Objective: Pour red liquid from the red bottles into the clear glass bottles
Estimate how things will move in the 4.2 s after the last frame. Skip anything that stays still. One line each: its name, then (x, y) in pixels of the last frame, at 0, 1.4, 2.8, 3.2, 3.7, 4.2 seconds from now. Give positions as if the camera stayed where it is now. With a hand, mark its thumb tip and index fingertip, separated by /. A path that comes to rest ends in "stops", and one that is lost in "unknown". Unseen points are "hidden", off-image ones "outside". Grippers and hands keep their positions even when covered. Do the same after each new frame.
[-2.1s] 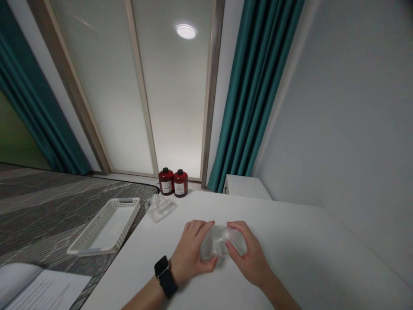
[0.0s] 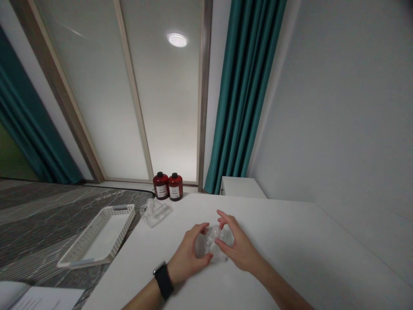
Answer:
clear square bottle: (213, 242) (215, 241) (214, 245) (214, 243) (217, 235) (216, 233)
white pump dispenser cap: (217, 232) (217, 231) (218, 233) (218, 233) (217, 224) (219, 223)
left hand: (206, 256)/(209, 226) (209, 251)/(207, 224) (212, 257)/(212, 228) (213, 255)/(212, 227) (205, 236)/(203, 235) (203, 236)/(204, 233)
right hand: (219, 241)/(216, 212) (223, 241)/(227, 215) (220, 238)/(224, 216) (219, 237)/(224, 216) (230, 229)/(231, 215) (228, 230)/(229, 214)

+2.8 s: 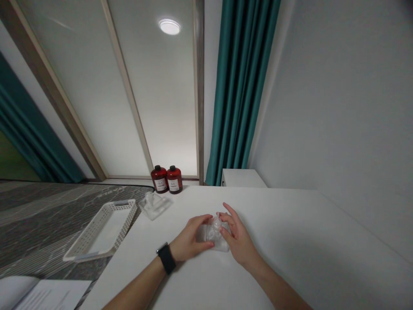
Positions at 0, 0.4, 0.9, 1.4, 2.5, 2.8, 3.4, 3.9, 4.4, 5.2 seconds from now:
clear square bottle: (214, 233) (214, 232) (217, 223) (216, 222) (183, 228) (168, 215) (169, 204) (166, 200) stops
white pump dispenser cap: (217, 222) (218, 222) (217, 214) (219, 212) (185, 217) (169, 205) (169, 196) (166, 192) stops
left hand: (213, 245)/(212, 217) (214, 243)/(212, 217) (204, 225)/(203, 225) (203, 225)/(204, 222) (134, 216)/(133, 200) (144, 212)/(147, 199) (146, 215)/(148, 200) (151, 210)/(150, 195) (153, 208)/(151, 193) (152, 208)/(146, 190)
right hand: (220, 226)/(223, 205) (219, 226)/(224, 205) (230, 218)/(231, 204) (228, 219)/(229, 203) (191, 232)/(195, 207) (173, 218)/(178, 195) (172, 211)/(178, 188) (171, 208)/(178, 185) stops

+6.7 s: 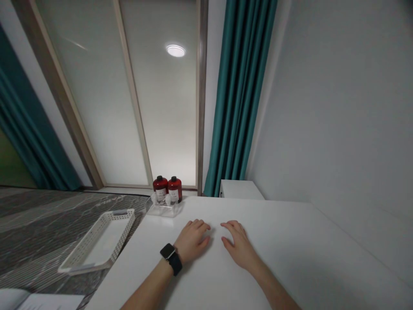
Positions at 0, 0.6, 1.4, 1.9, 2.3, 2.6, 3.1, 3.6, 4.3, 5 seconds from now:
left hand: (207, 238)/(211, 232) (207, 247)/(210, 240) (208, 249)/(211, 242) (208, 249)/(211, 242) (208, 248)/(211, 241) (208, 248)/(211, 241) (207, 247)/(211, 241) (207, 248)/(211, 241) (208, 250)/(211, 242) (174, 220)/(177, 222)
right hand: (226, 238)/(220, 225) (229, 240)/(222, 232) (229, 240)/(222, 232) (229, 242)/(222, 231) (229, 242)/(222, 232) (230, 242)/(222, 232) (229, 242)/(222, 233) (229, 244)/(222, 234) (229, 245)/(221, 235) (204, 237)/(197, 230)

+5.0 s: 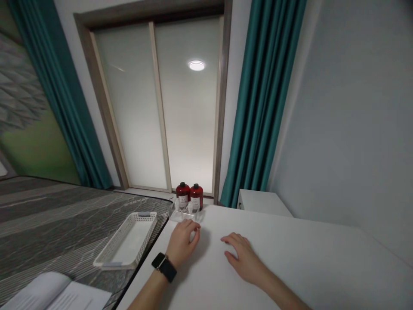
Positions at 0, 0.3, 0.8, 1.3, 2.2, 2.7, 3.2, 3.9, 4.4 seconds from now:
clear square bottle: (192, 214) (191, 215) (194, 216) (211, 239) (211, 251) (207, 256) (208, 254) (214, 256) (223, 259)
white pump dispenser cap: (190, 207) (190, 207) (193, 207) (212, 228) (210, 239) (206, 247) (208, 245) (214, 246) (223, 248)
red bottle with black cap: (196, 198) (196, 198) (196, 198) (196, 198) (196, 198) (196, 199) (199, 200) (241, 234) (257, 246)
left hand: (197, 230)/(200, 232) (185, 223)/(188, 225) (183, 219)/(185, 217) (205, 244)/(206, 222) (201, 259)/(204, 239) (200, 278)/(202, 246) (200, 277)/(202, 245) (203, 269)/(210, 245) (211, 272)/(220, 242)
right hand: (229, 253)/(220, 244) (199, 222)/(199, 206) (196, 221)/(199, 203) (219, 247)/(217, 227) (220, 225)/(218, 217) (197, 208)/(205, 194) (196, 208)/(201, 194) (240, 248)/(239, 227) (257, 262)/(255, 236)

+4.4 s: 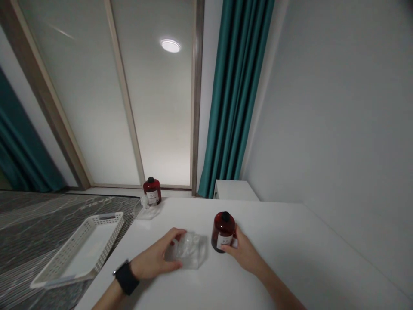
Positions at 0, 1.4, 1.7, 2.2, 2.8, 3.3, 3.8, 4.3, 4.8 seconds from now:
clear square bottle: (189, 251) (206, 249) (207, 250) (212, 254) (213, 250) (208, 251) (206, 251) (206, 253) (207, 255)
white pump dispenser cap: (190, 240) (218, 244) (219, 244) (213, 235) (214, 234) (220, 245) (218, 245) stops
red bottle with black cap: (223, 232) (225, 221) stops
left hand: (178, 266)/(188, 234) (211, 263)/(208, 231) (208, 265)/(207, 235) (210, 258)/(209, 238) (212, 258)/(206, 234) (211, 267)/(208, 238) (208, 268)/(207, 236) (203, 270)/(206, 237) (204, 270)/(207, 243)
right hand: (223, 246)/(223, 223) (215, 245)/(213, 241) (218, 244)/(216, 241) (224, 243)/(220, 230) (230, 239)/(221, 231) (216, 247)/(215, 245) (215, 249)/(213, 241) (217, 250)/(214, 235) (217, 251)/(215, 232)

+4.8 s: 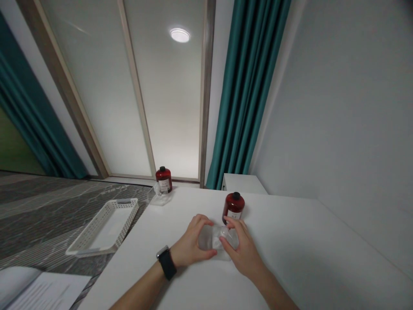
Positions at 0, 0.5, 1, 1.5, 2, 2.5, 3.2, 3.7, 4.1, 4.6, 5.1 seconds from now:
white pump dispenser cap: (225, 233) (227, 235) (226, 234) (225, 234) (225, 234) (225, 234) (226, 233) (225, 234) (225, 235) (232, 226) (238, 225)
right hand: (225, 236)/(223, 219) (226, 242)/(225, 215) (227, 237)/(232, 210) (224, 245)/(226, 214) (224, 239)/(227, 213) (227, 242)/(228, 213) (227, 236)/(234, 208) (220, 249)/(227, 212) (224, 242)/(228, 211) (232, 228)/(239, 207) (237, 226)/(240, 218)

